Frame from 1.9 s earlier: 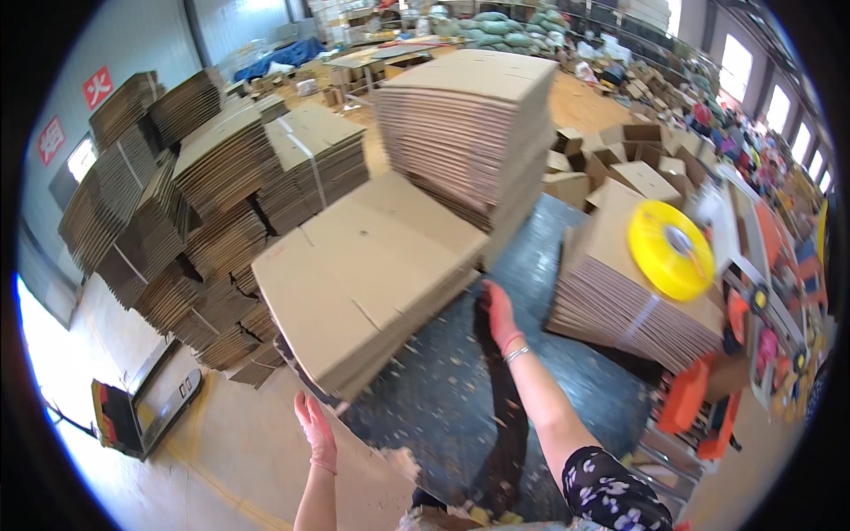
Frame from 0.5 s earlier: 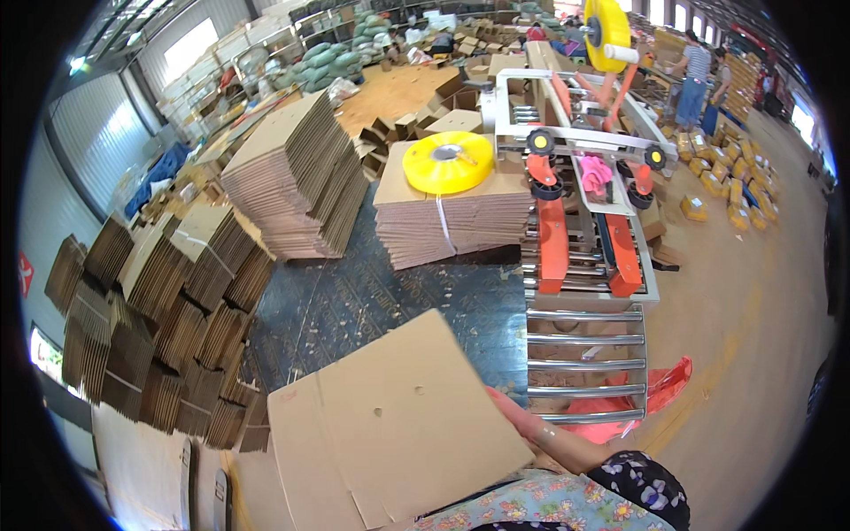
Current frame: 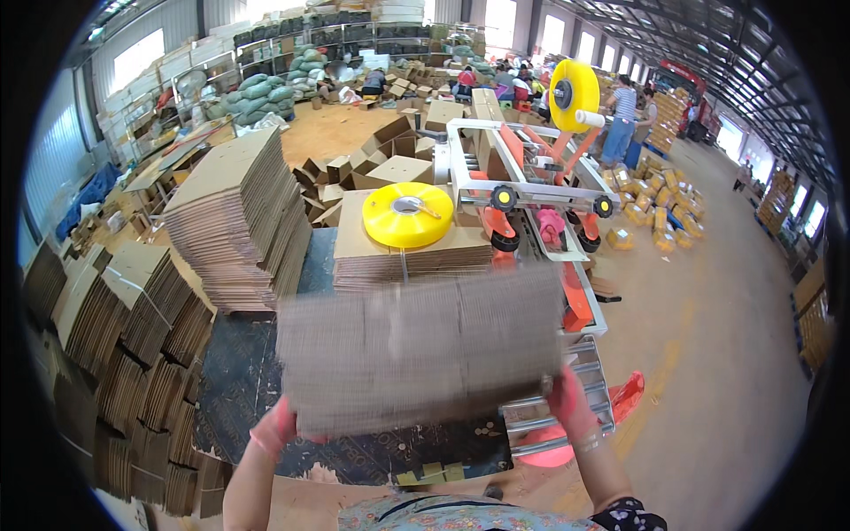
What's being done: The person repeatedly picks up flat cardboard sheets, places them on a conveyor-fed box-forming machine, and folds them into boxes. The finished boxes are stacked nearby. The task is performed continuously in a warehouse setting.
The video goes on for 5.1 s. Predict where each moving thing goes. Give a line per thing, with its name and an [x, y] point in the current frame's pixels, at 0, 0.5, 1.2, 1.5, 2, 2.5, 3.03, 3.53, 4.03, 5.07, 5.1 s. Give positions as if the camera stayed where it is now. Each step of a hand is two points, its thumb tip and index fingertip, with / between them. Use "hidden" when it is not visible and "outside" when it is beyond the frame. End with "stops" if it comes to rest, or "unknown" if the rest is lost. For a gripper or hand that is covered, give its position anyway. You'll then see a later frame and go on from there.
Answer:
bundle of flat cardboard blanks: [422, 348] [406, 278] [425, 268] [405, 299] [434, 269] stops
brown cardboard box: hidden hidden hidden hidden [426, 343] [437, 343] [505, 389] [508, 414] [573, 300] hidden hidden
left hand: [305, 386]/[323, 390] [321, 364]/[322, 362] [431, 389]/[424, 388] [420, 388]/[410, 387] [440, 363]/[433, 367] [418, 353]/[407, 323] [467, 419]/[472, 409] [467, 380]/[453, 354] [597, 316]/[606, 300] [438, 461]/[429, 444] [436, 462]/[433, 439]
right hand: [548, 368]/[539, 352] [505, 308]/[523, 290] [496, 277]/[489, 272] [480, 296]/[465, 302] [537, 331]/[541, 314] [455, 354]/[465, 340] [489, 436]/[479, 441] [554, 440]/[550, 418] [582, 342]/[589, 330] [477, 456]/[455, 443] [479, 448]/[459, 434]

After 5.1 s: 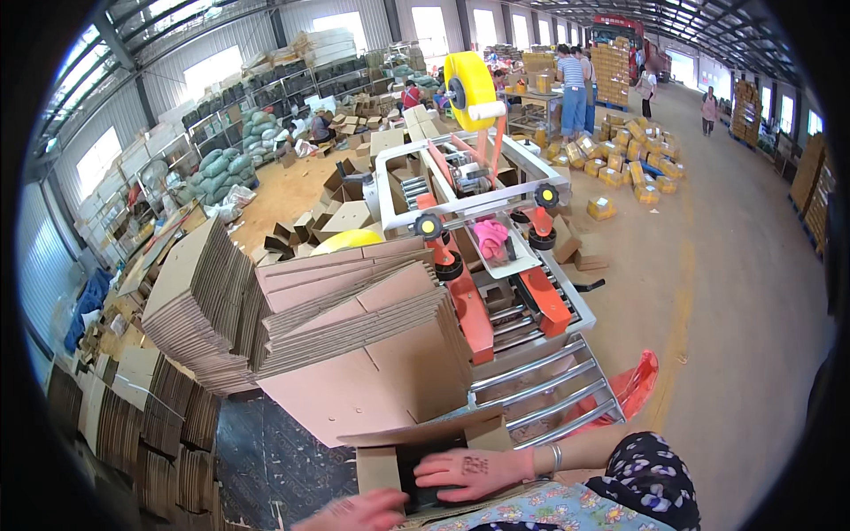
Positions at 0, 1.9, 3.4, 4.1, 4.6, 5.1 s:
brown cardboard box: hidden hidden [369, 432] [438, 468] [559, 343] [507, 280]
left hand: [405, 511]/[402, 489] [412, 494]/[416, 469] [312, 398]/[294, 400] [382, 461]/[367, 433] [559, 305]/[555, 293] [333, 377]/[320, 359]
right hand: [445, 493]/[424, 482] [445, 481]/[428, 469] [447, 474]/[442, 463] [478, 442]/[472, 420] [577, 378]/[580, 366] [354, 371]/[346, 341]

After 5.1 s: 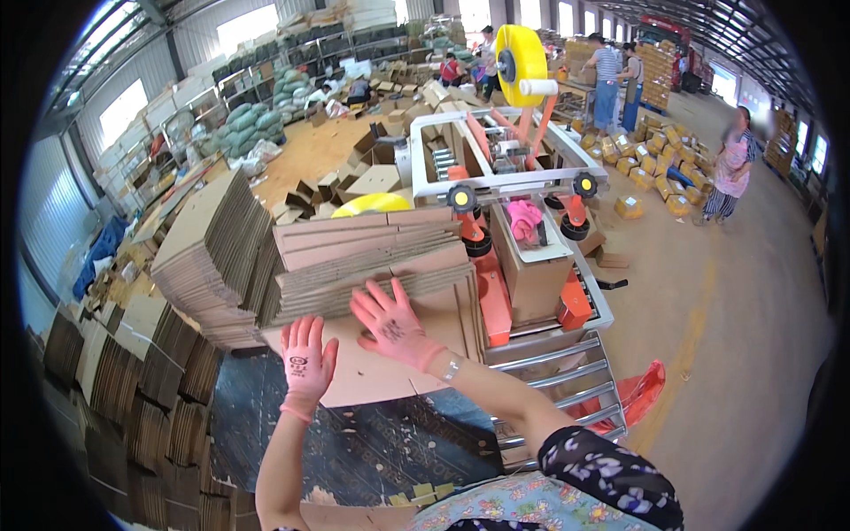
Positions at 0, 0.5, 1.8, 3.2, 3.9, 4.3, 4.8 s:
brown cardboard box: [379, 352] [426, 450] [553, 289] hidden hidden hidden hidden
brown cardboard box: hidden hidden hidden [458, 433] [569, 331] [551, 293] [528, 255]
left hand: [338, 346]/[327, 325] [403, 442]/[390, 445] [454, 356]/[450, 345] [411, 390]/[396, 368] [563, 339]/[562, 301] [545, 334]/[546, 309] [348, 346]/[339, 324]
right hand: [362, 341]/[357, 308] [471, 488]/[480, 481] [469, 324]/[469, 306] [519, 454]/[512, 431] [612, 372]/[611, 354] [573, 335]/[581, 317] [384, 353]/[383, 334]

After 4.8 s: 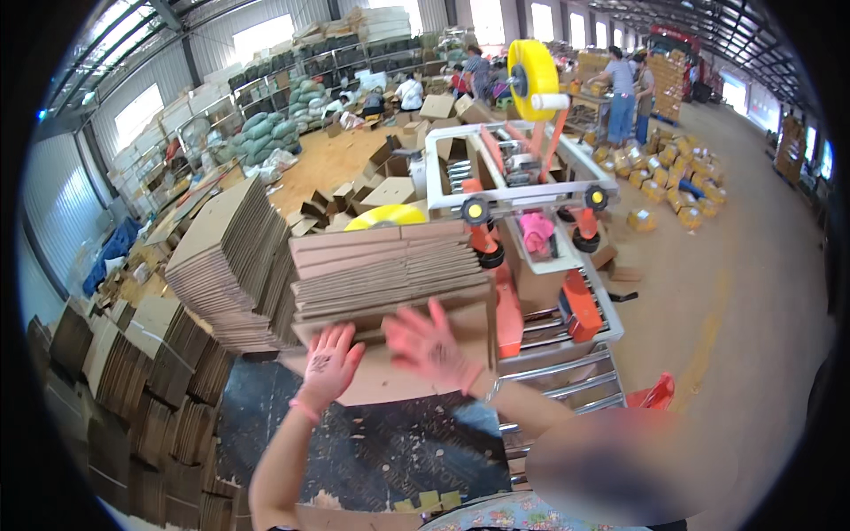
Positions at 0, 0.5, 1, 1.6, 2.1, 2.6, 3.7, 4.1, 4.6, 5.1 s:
brown cardboard box: [392, 352] [500, 431] [490, 448] [590, 334] [566, 311] [543, 269] hidden hidden hidden hidden
brown cardboard box: hidden hidden hidden hidden hidden [399, 348] [482, 443] [580, 340] [551, 275] hidden
brown cardboard box: hidden hidden hidden hidden hidden hidden hidden hidden [408, 340] [489, 425]
left hand: [363, 350]/[354, 329] [437, 451]/[424, 442] [421, 425]/[410, 395] [572, 329]/[577, 305] [556, 353]/[553, 327] [361, 345]/[352, 321] [433, 399]/[422, 376] [592, 313]/[594, 297] [364, 335]/[356, 314] [427, 442]/[416, 435]
right hand: [398, 359]/[398, 339] [455, 482]/[466, 485] [532, 468]/[530, 446] [637, 356]/[635, 343] [589, 346]/[597, 332] [395, 356]/[391, 334] [538, 461]/[534, 442] [596, 382]/[601, 368] [397, 343]/[395, 322] [476, 481]/[482, 488]

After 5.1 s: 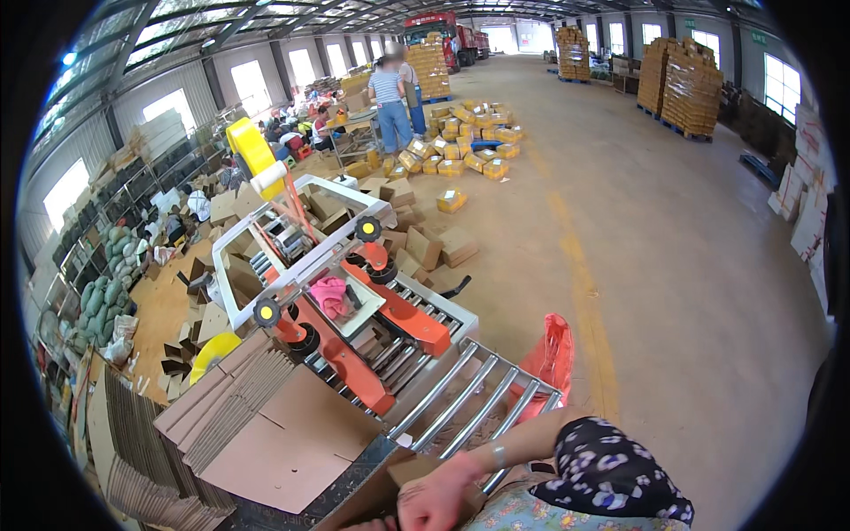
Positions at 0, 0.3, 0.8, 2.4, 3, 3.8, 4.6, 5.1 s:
brown cardboard box: [392, 494] [403, 487] [459, 425] hidden hidden hidden hidden hidden
brown cardboard box: hidden hidden hidden [402, 517] [414, 361] hidden hidden hidden
brown cardboard box: hidden hidden hidden hidden hidden [297, 475] [385, 503] [456, 379]
left hand: outside outside [407, 396]/[391, 380] outside/[356, 515] [424, 336]/[414, 321] [247, 465]/[218, 450] [367, 518]/[341, 496] [416, 333]/[408, 320]
right hand: outside outside/[368, 523] [528, 427]/[517, 412] [384, 479]/[361, 460] [454, 383]/[453, 367] [339, 497]/[337, 492] [401, 465]/[379, 443] [506, 393]/[498, 381]

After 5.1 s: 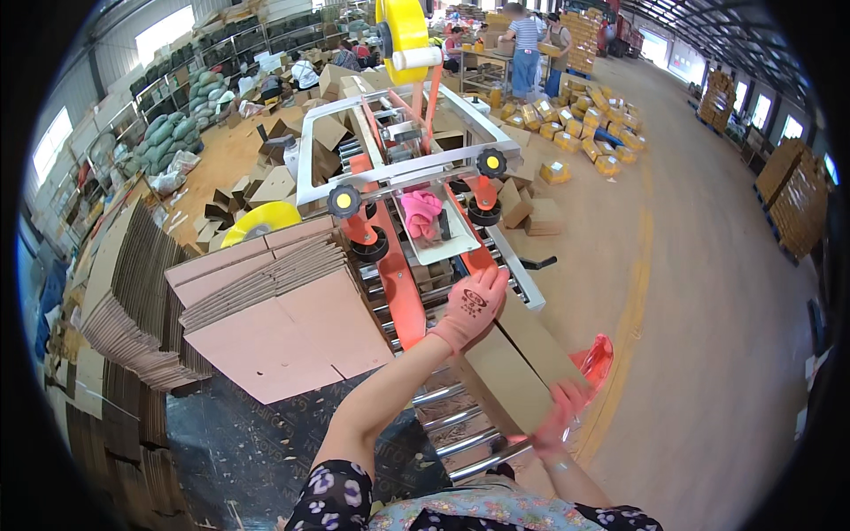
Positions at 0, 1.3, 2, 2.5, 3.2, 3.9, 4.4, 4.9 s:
brown cardboard box: hidden [397, 447] [515, 373] [458, 272] hidden hidden hidden hidden
brown cardboard box: hidden hidden hidden [286, 334] [381, 436] [459, 420] [453, 284] [420, 231]
left hand: [503, 295]/[502, 278] [330, 517]/[328, 483] [500, 302]/[495, 287] [313, 340]/[299, 325] [330, 446]/[318, 449] [423, 380]/[412, 347] [397, 337]/[395, 327] [244, 338]/[228, 327]
right hand: [549, 400]/[550, 384] [348, 489]/[336, 468] [553, 411]/[559, 394] [296, 308]/[285, 275] [365, 500]/[377, 500] [526, 453]/[528, 436] [419, 323]/[423, 304] [302, 390]/[300, 379]

